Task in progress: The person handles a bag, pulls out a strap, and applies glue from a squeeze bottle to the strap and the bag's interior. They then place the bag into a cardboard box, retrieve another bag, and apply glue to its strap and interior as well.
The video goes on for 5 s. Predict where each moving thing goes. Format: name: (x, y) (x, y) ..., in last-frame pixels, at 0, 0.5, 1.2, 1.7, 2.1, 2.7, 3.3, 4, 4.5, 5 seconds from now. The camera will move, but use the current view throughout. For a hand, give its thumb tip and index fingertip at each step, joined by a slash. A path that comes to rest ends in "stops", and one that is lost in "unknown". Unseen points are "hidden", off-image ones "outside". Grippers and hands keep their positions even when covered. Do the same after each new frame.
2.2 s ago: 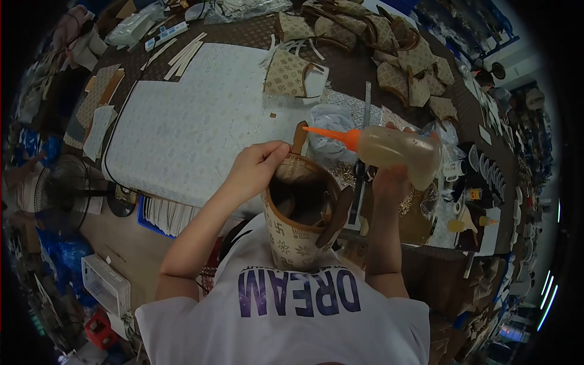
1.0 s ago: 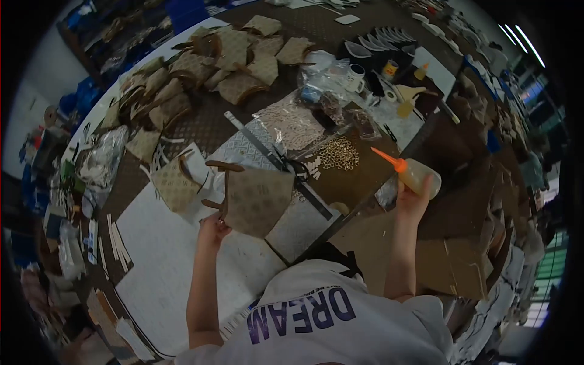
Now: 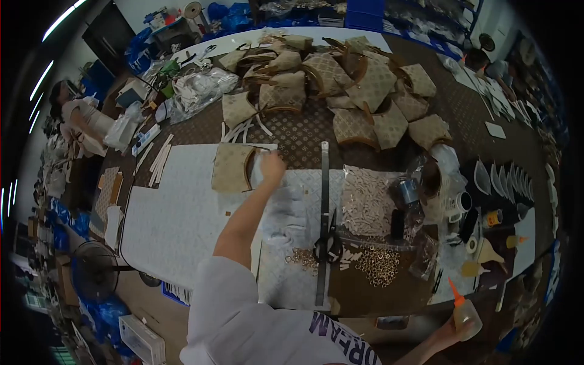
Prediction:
glue squeeze bottle with orange nozzle: (466, 318) (446, 261) (420, 285) (412, 311) (408, 306) (398, 318) (402, 324) (398, 319) (399, 312) (427, 295)
beige patterned bag with brown straps: (234, 168) (240, 167) (309, 322) (314, 330) (318, 334) (322, 339) (323, 337) (322, 338) (321, 336) (326, 337)
left hand: (276, 160)/(277, 154) (223, 152)/(233, 137) (315, 303)/(310, 286) (314, 311)/(317, 297) (320, 304)/(315, 301) (325, 303)/(320, 309) (326, 303)/(319, 311) (324, 302)/(319, 310) (322, 297)/(315, 311) (326, 305)/(331, 306)
right hand: (474, 318)/(473, 312) (454, 272)/(460, 261) (433, 301)/(440, 260) (423, 333)/(441, 268) (419, 330)/(437, 263) (404, 342)/(433, 275) (405, 348)/(435, 278) (404, 341)/(432, 278) (406, 333)/(431, 271) (439, 320)/(458, 254)

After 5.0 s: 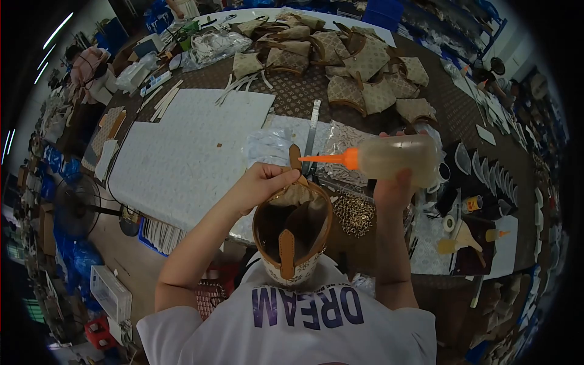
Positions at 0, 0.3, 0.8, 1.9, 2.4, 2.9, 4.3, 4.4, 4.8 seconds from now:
glue squeeze bottle with orange nozzle: (392, 158) (381, 148) (374, 148) (408, 183) (415, 176) (420, 182) (459, 233) (448, 230) (411, 229)
beige patterned bag with brown straps: (292, 230) (293, 230) (292, 229) (244, 199) (297, 206) (300, 223) (316, 232) (314, 233) (327, 246)
left hand: (296, 173)/(301, 183) (296, 175)/(299, 182) (293, 177)/(296, 183) (238, 171)/(246, 161) (269, 162)/(275, 164) (290, 187)/(293, 186) (335, 188)/(338, 194) (323, 185)/(326, 189) (319, 194)/(325, 200)
right hand: (408, 171)/(418, 132) (388, 162)/(411, 121) (387, 158)/(400, 117) (420, 188)/(418, 174) (426, 182)/(430, 170) (432, 190)/(435, 177) (466, 251)/(478, 217) (465, 252)/(469, 213) (426, 247)/(444, 203)

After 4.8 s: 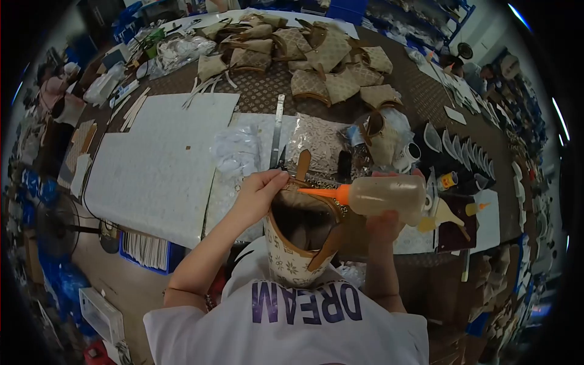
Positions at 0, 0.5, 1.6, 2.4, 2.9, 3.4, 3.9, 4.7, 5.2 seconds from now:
glue squeeze bottle with orange nozzle: (381, 197) (376, 195) (391, 192) (378, 170) (455, 223) (436, 284) (439, 259) (431, 203) (425, 198)
beige patterned bag with brown straps: (302, 233) (300, 235) (300, 232) (298, 232) (282, 215) (330, 143) (335, 143) stops
beige patterned bag with brown straps: (340, 87) (340, 87) (340, 87) (340, 87) (340, 87) (340, 87) (344, 84) (300, 130) (292, 212)
left hand: (285, 176)/(292, 183) (283, 178)/(289, 182) (283, 175)/(290, 178) (282, 175)/(290, 175) (278, 168)/(280, 171) (346, 112)/(342, 111) (336, 77)/(335, 69) (294, 76)/(282, 88) (283, 186)/(294, 175)
right hand: (400, 211)/(413, 170) (385, 211)/(407, 167) (400, 210)/(428, 174) (382, 183)/(415, 149) (464, 235)/(463, 217) (442, 293)/(441, 282) (455, 259)/(448, 259) (443, 208)/(445, 209) (434, 205)/(435, 199)

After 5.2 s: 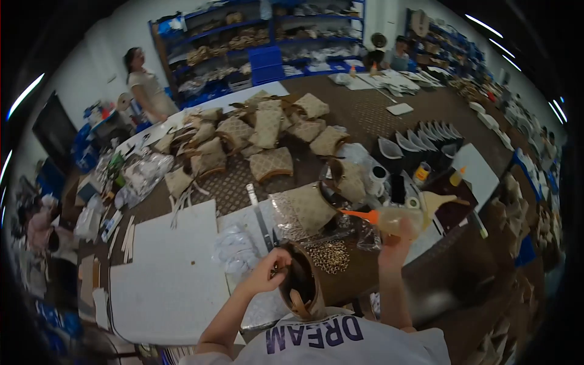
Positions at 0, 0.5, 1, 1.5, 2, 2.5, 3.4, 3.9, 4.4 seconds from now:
glue squeeze bottle with orange nozzle: (397, 220) (402, 223) (387, 213) (344, 232) (336, 233) (339, 230) (336, 224) (360, 200) (379, 205)
beige patterned bag with brown straps: (301, 285) (307, 277) (310, 276) (308, 283) (308, 285) (308, 282) (309, 282) (293, 275) (233, 242)
left hand: (284, 272)/(287, 261) (287, 263)/(291, 245) (290, 253)/(296, 243) (281, 248)/(287, 248) (280, 246)/(285, 250) (280, 244)/(286, 247) (284, 248)/(287, 243) (256, 247)/(261, 245) (234, 261)/(218, 250)
right hand: (405, 222)/(406, 214) (411, 223)/(412, 214) (397, 218)/(401, 191) (350, 241)/(365, 203) (340, 241)/(353, 203) (341, 242)/(358, 202) (338, 234)/(356, 192) (369, 209)/(375, 179) (388, 205)/(380, 196)

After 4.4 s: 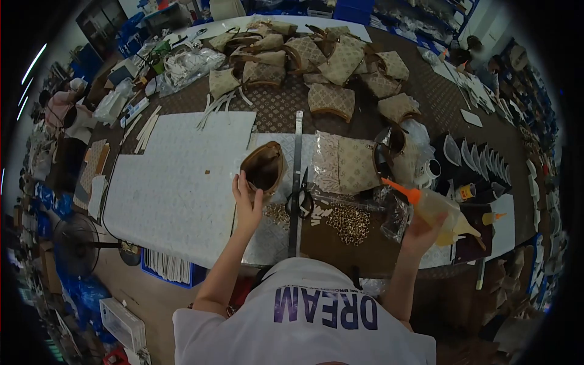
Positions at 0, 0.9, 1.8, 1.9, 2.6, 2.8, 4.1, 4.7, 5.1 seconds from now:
glue squeeze bottle with orange nozzle: (436, 211) (442, 231) (442, 226) (438, 228) (416, 233) (414, 229) (409, 227) (409, 230) (409, 218)
beige patterned bag with brown straps: (264, 170) (287, 174) (322, 255) (313, 254) stops
left hand: (257, 192)/(243, 173) (293, 150)/(298, 145) (334, 233)/(344, 218) (325, 229)/(331, 215) (347, 205)/(342, 212) (345, 205)/(340, 211) (344, 205)/(341, 210) (343, 204)/(342, 207) (341, 196)/(336, 199)
right hand: (446, 217)/(441, 202) (451, 238)/(456, 232) (451, 239)/(456, 214) (448, 242)/(455, 211) (424, 254)/(443, 208) (422, 250)/(442, 203) (416, 248)/(432, 196) (411, 253)/(439, 203) (418, 237)/(435, 193)

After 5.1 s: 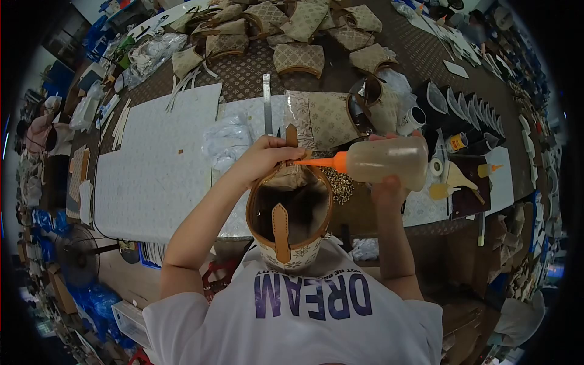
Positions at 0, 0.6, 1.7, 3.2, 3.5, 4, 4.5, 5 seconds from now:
glue squeeze bottle with orange nozzle: (381, 162) (409, 143) (418, 147) (464, 250) (459, 218) (446, 167) (450, 187) (447, 194)
beige patterned bag with brown straps: (288, 216) (297, 213) (292, 215) (388, 97) stops
left hand: (300, 146)/(298, 151) (292, 159)/(301, 162) (286, 170)/(296, 165) (505, 166)/(532, 194) (254, 351)/outside (72, 243)/(70, 290) (185, 55)/(205, 46) (227, 62)/(239, 59)
right hand: (394, 183)/(412, 131) (429, 163)/(436, 117) (440, 158)/(435, 124) (473, 256)/(466, 246) (459, 214)/(450, 204) (394, 166)/(381, 161) (464, 193)/(455, 182) (462, 199)/(454, 187)

